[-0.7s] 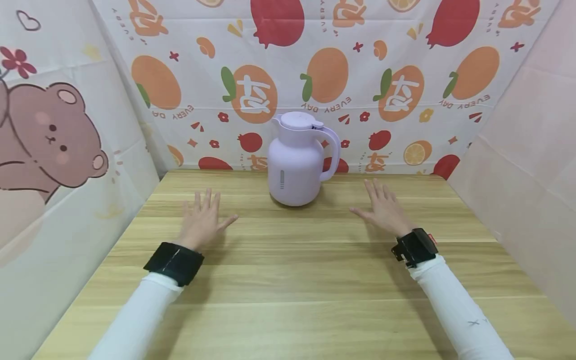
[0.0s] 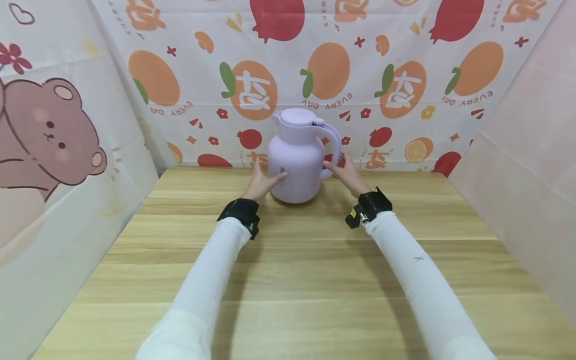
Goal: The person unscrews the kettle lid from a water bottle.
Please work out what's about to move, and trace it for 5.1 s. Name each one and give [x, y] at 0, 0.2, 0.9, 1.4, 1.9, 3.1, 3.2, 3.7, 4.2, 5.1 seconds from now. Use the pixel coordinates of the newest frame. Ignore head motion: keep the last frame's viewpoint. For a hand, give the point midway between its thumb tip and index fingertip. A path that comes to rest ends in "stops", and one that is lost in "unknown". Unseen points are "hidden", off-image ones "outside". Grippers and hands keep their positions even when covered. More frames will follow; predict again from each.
purple kettle: [295, 164] [296, 163] [296, 163] [298, 169] [301, 177] [310, 198] [310, 201] [311, 208] stops
purple and white kettle lid: [298, 117] [298, 117] [299, 116] [302, 122] [305, 129] [314, 148] [314, 151] [316, 157] stops
left hand: [255, 164] [262, 163] [266, 162] [267, 166] [268, 173] [270, 192] [270, 193] [268, 193] [262, 190] [274, 191]
right hand: [316, 155] [310, 157] [308, 158] [310, 167] [312, 177] [311, 216] [310, 222] [304, 233] [341, 208] [327, 191]

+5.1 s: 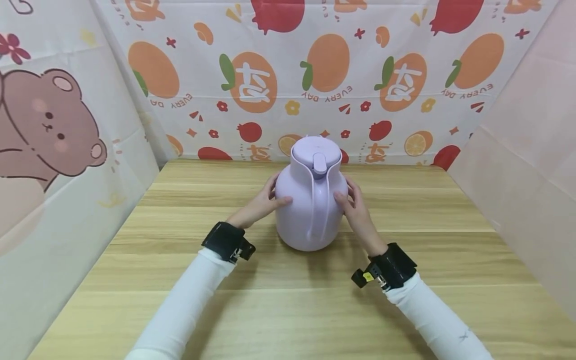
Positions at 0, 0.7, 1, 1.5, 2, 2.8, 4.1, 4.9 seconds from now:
left hand: [273, 183] [272, 182] [267, 178] [304, 198] [313, 206] stops
right hand: [326, 184] [325, 187] [330, 183] [298, 157] [296, 158] [300, 158] [282, 152] [281, 153]

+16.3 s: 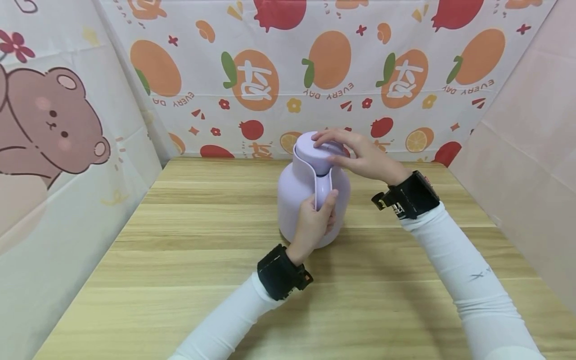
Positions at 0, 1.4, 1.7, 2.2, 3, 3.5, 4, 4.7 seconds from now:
purple and white kettle lid: [318, 147] [316, 144] [316, 145] [316, 146] [322, 135] [340, 122] [366, 134] [387, 161]
right hand: [307, 153] [289, 149] [284, 149] [284, 149] [296, 123] [333, 101] [363, 114] [381, 145]

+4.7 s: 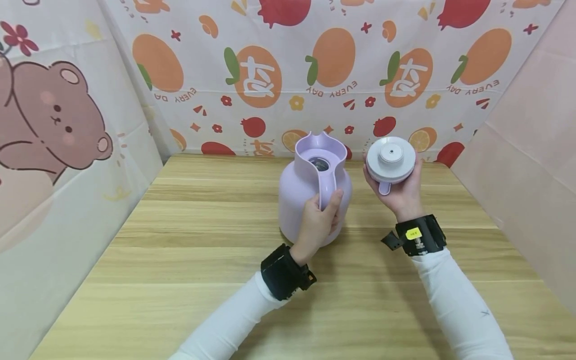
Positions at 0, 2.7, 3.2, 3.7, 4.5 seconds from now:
purple and white kettle lid: [391, 161] [394, 218] hidden hidden [397, 219]
right hand: [385, 145] [389, 212] unknown

